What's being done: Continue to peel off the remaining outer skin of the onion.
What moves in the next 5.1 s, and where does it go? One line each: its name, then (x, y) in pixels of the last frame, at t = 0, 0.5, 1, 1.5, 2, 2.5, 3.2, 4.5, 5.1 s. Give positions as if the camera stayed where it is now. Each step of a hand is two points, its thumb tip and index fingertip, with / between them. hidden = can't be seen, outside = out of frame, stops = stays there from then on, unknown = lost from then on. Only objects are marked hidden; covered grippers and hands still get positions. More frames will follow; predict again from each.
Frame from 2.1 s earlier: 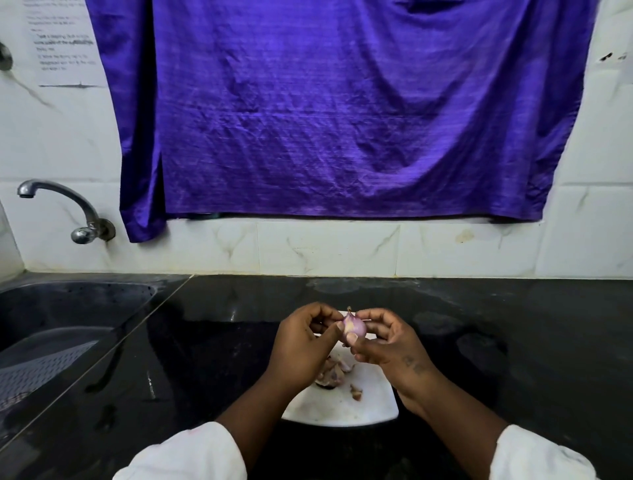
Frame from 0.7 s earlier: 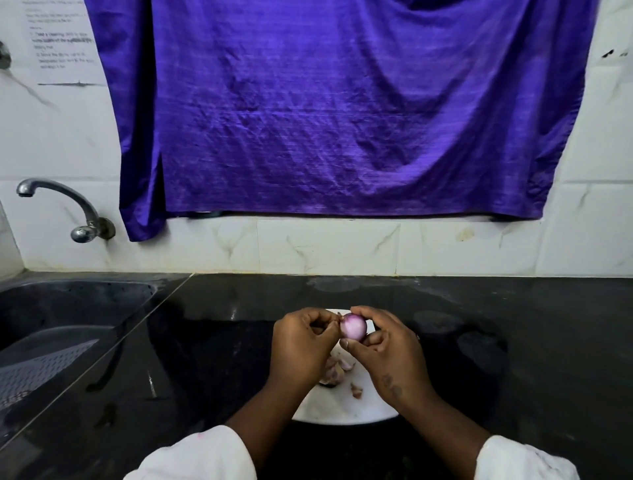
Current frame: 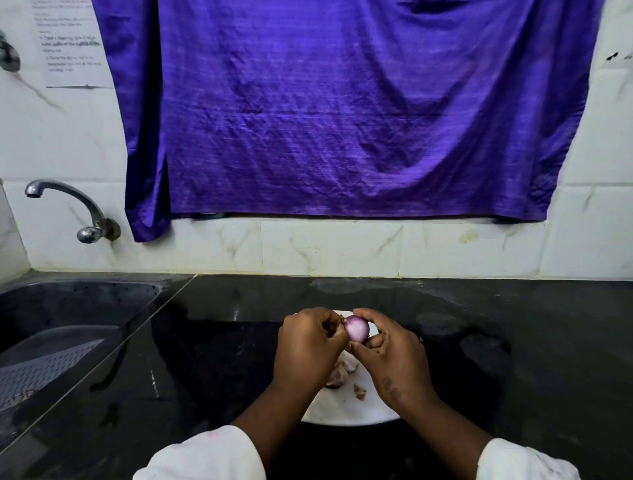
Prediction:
small red onion: (356, 330) (360, 328) (356, 330) (357, 333) (358, 332) (357, 338) (357, 334) (358, 336) (352, 346)
left hand: (341, 327)/(343, 333) (351, 332)/(350, 324) (343, 328)/(344, 332) (337, 327)/(343, 329) (329, 340)/(338, 345) (341, 333)/(348, 328) (340, 329)/(345, 332) (339, 334)/(342, 337) (324, 337)/(331, 336)
right hand: (345, 341)/(355, 314) (352, 345)/(359, 313) (346, 344)/(353, 314) (349, 349)/(353, 318) (354, 348)/(359, 317) (350, 356)/(352, 322) (349, 353)/(351, 320) (354, 356)/(351, 323) (355, 361)/(350, 331)

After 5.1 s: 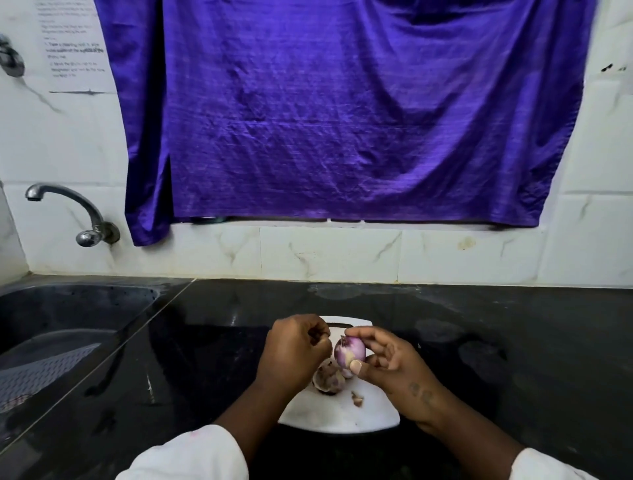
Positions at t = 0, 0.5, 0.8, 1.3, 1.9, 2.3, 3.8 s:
left hand: (321, 343)/(329, 342) (326, 355)/(336, 353) (355, 366)/(346, 340) (337, 362)/(344, 328) (336, 363)/(349, 327) (342, 362)/(348, 328) (343, 349)/(346, 346)
right hand: (352, 367)/(347, 337) (352, 360)/(345, 336) (346, 355)/(348, 336) (357, 354)/(348, 345) (362, 355)/(370, 365) (366, 349)/(364, 354) (348, 338)/(350, 333)

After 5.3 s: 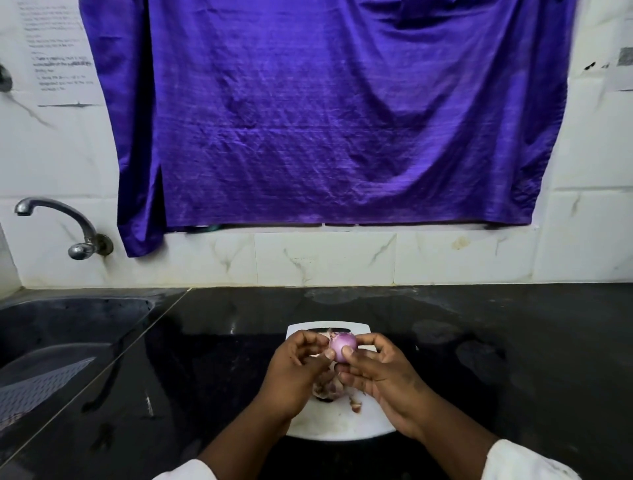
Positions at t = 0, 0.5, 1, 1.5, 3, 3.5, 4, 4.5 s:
small red onion: (343, 347) (346, 349) (349, 359) (349, 355) (352, 319) (351, 294) (350, 303) (353, 302)
left hand: (331, 352)/(330, 343) (329, 346)/(335, 345) (331, 360)/(340, 364) (329, 355)/(333, 359) (346, 322)/(345, 308) (348, 302)/(343, 284) (347, 306)/(339, 296) (356, 313)/(352, 291)
right hand: (342, 353)/(345, 343) (340, 372)/(348, 342) (340, 371)/(350, 348) (342, 366)/(350, 345) (361, 312)/(347, 304) (358, 282)/(340, 289) (355, 291)/(340, 298) (358, 293)/(344, 304)

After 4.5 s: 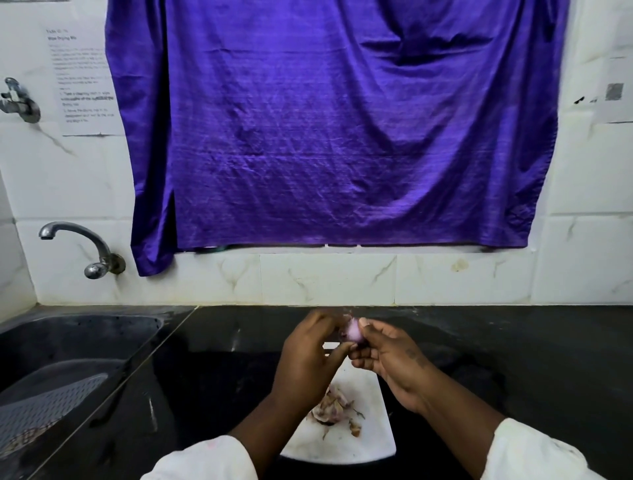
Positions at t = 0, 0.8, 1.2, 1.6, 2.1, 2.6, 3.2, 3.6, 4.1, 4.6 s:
small red onion: (353, 331) (347, 340) (346, 351) (346, 358) (351, 356) (349, 365) (348, 361) (349, 372) (355, 361) (354, 364)
left hand: (355, 341)/(352, 321) (351, 348)/(344, 332) (349, 361)/(341, 346) (348, 367)/(339, 355) (352, 368)/(351, 346) (350, 377)/(340, 363) (351, 373)/(346, 353) (358, 386)/(342, 368) (351, 357)/(344, 359) (348, 362)/(346, 362)
right hand: (358, 321)/(344, 331) (353, 329)/(338, 338) (353, 340)/(337, 342) (351, 347)/(336, 351) (359, 340)/(341, 353) (353, 353)/(337, 365) (358, 346)/(339, 359) (353, 356)/(343, 377) (361, 350)/(343, 349) (351, 352)/(345, 347)

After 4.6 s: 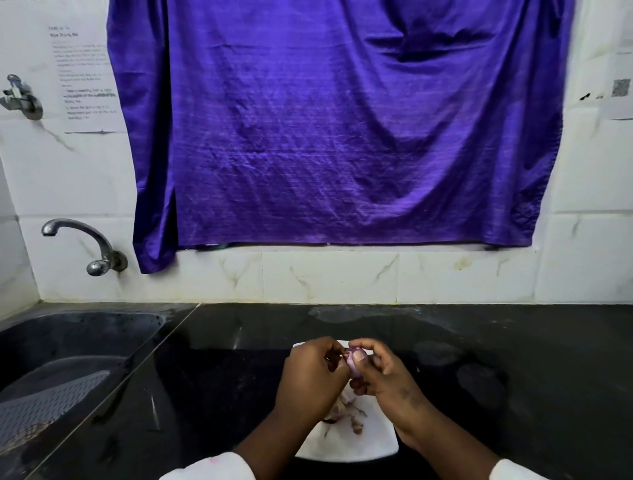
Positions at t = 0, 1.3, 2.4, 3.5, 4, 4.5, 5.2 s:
small red onion: (356, 361) (355, 359) (350, 374) (356, 370) (353, 374) (354, 369) (359, 364)
left hand: (350, 359)/(348, 359) (346, 356)/(350, 359) (353, 389)/(342, 371) (365, 383)/(349, 369) (361, 378)/(344, 377) (365, 376)/(357, 361) (363, 371)/(354, 373)
right hand: (353, 350)/(347, 345) (351, 350)/(345, 343) (353, 355)/(345, 377) (361, 352)/(346, 369) (357, 362)/(344, 375) (362, 353)/(345, 363) (364, 354)/(348, 358)

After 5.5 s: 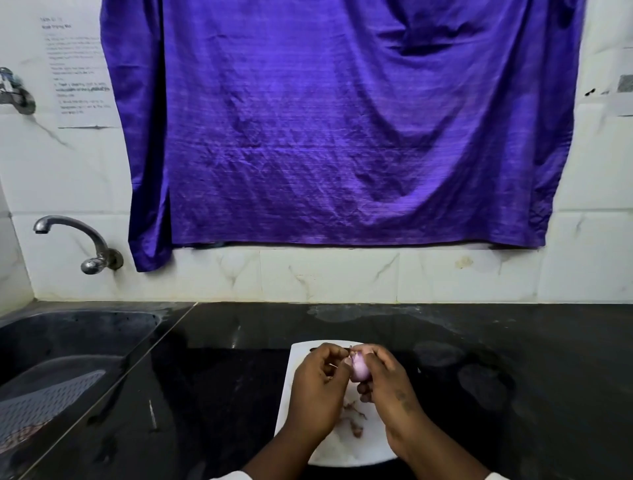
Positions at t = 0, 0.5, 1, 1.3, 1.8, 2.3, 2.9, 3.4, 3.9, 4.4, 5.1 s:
small red onion: (359, 366) (357, 368) (361, 366) (361, 369) (356, 366) (361, 369) (355, 377) (354, 382) (355, 372) (353, 380) (356, 372)
left hand: (346, 361)/(352, 360) (352, 363)/(353, 362) (346, 365)/(357, 358) (351, 368)/(356, 363) (348, 362)/(356, 363) (349, 377)/(362, 358) (361, 391)/(349, 372) (362, 392)/(349, 380) (362, 389)/(360, 365) (361, 385)/(349, 383) (362, 384)/(360, 369)
right hand: (365, 353)/(350, 354) (361, 354)/(347, 353) (370, 352)/(352, 352) (366, 355)/(350, 354) (357, 355)/(344, 352) (369, 351)/(349, 364) (356, 355)/(343, 379) (356, 363)/(350, 384) (363, 346)/(342, 371) (359, 355)/(336, 375) (363, 347)/(341, 374)

